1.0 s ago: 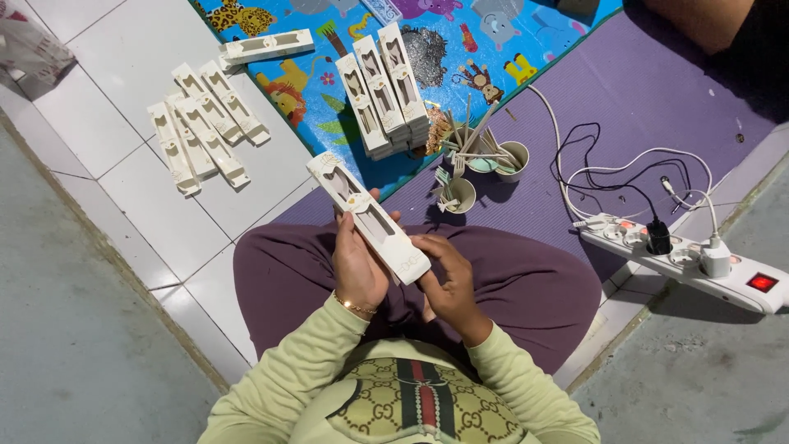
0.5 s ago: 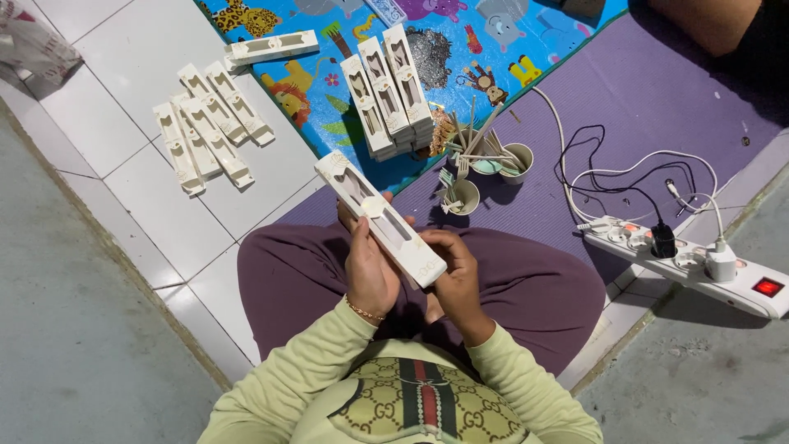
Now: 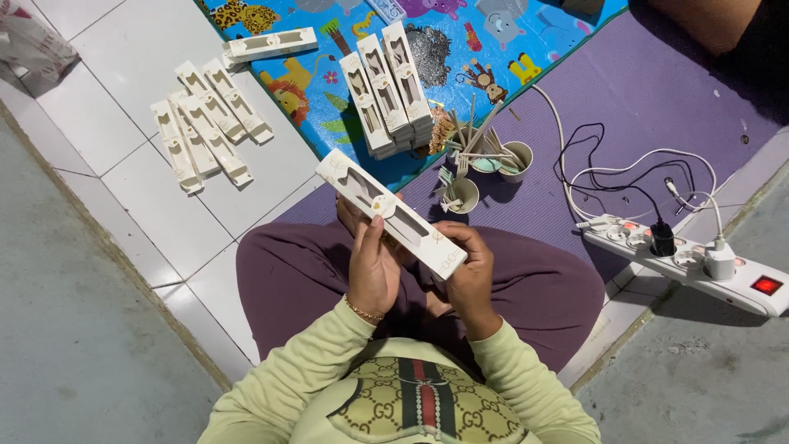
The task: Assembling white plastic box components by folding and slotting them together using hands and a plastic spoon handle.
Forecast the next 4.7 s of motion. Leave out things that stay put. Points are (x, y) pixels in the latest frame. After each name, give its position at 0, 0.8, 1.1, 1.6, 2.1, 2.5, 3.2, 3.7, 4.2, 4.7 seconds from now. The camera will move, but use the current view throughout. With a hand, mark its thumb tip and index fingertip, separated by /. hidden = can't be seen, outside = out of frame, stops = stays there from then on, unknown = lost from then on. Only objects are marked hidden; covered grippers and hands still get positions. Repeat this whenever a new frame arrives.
long white windowed box: (391, 213) (403, 221) (403, 223) (400, 224) (404, 231) (439, 222) (415, 250) (411, 262) (415, 267) (414, 269)
left hand: (377, 217)/(373, 194) (407, 232)/(413, 230) (406, 231)/(411, 235) (412, 239)/(412, 227) (414, 248)/(415, 228) (400, 229)/(340, 167) (422, 247)/(418, 202) (417, 243)/(424, 216) (425, 246)/(426, 216) (426, 248)/(430, 203)
right hand: (429, 248)/(439, 233) (442, 247)/(452, 229) (440, 248)/(450, 230) (435, 252)/(443, 233) (433, 255)/(441, 236) (494, 243)/(489, 201) (451, 228)/(451, 211) (442, 236)/(440, 218) (454, 232)/(447, 216) (448, 232)/(449, 222)

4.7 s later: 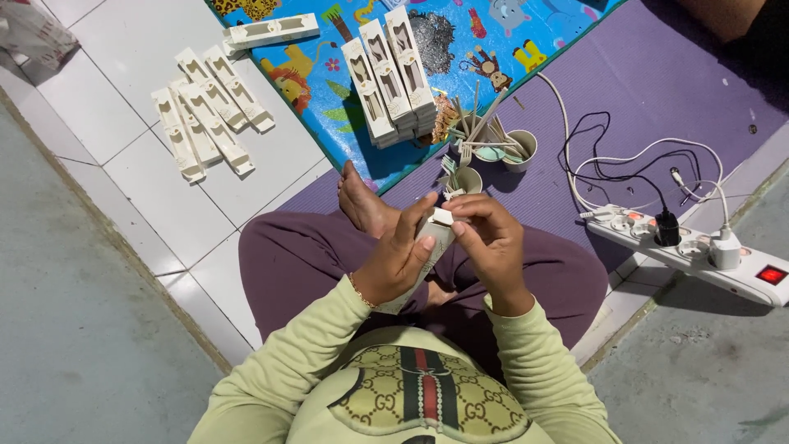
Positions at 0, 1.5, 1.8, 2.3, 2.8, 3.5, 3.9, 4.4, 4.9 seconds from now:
long white windowed box: (417, 260) (418, 279) (418, 282) (416, 286) (407, 287) (382, 206) (370, 209) (371, 208) (374, 215)
left hand: (429, 239)/(433, 194) (426, 229)/(440, 206) (426, 231)/(439, 212) (420, 234)/(431, 216) (422, 242)/(430, 218) (356, 186)/(355, 165) (346, 186)/(361, 171) (352, 191)/(356, 174) (353, 192)/(357, 176)
right hand: (452, 223)/(452, 213) (448, 229)/(443, 218) (446, 228)/(441, 218) (439, 232)/(433, 225) (433, 240)/(429, 231) (418, 254)/(416, 258) (390, 272)/(390, 259) (387, 272)/(391, 258) (380, 281)/(384, 257)

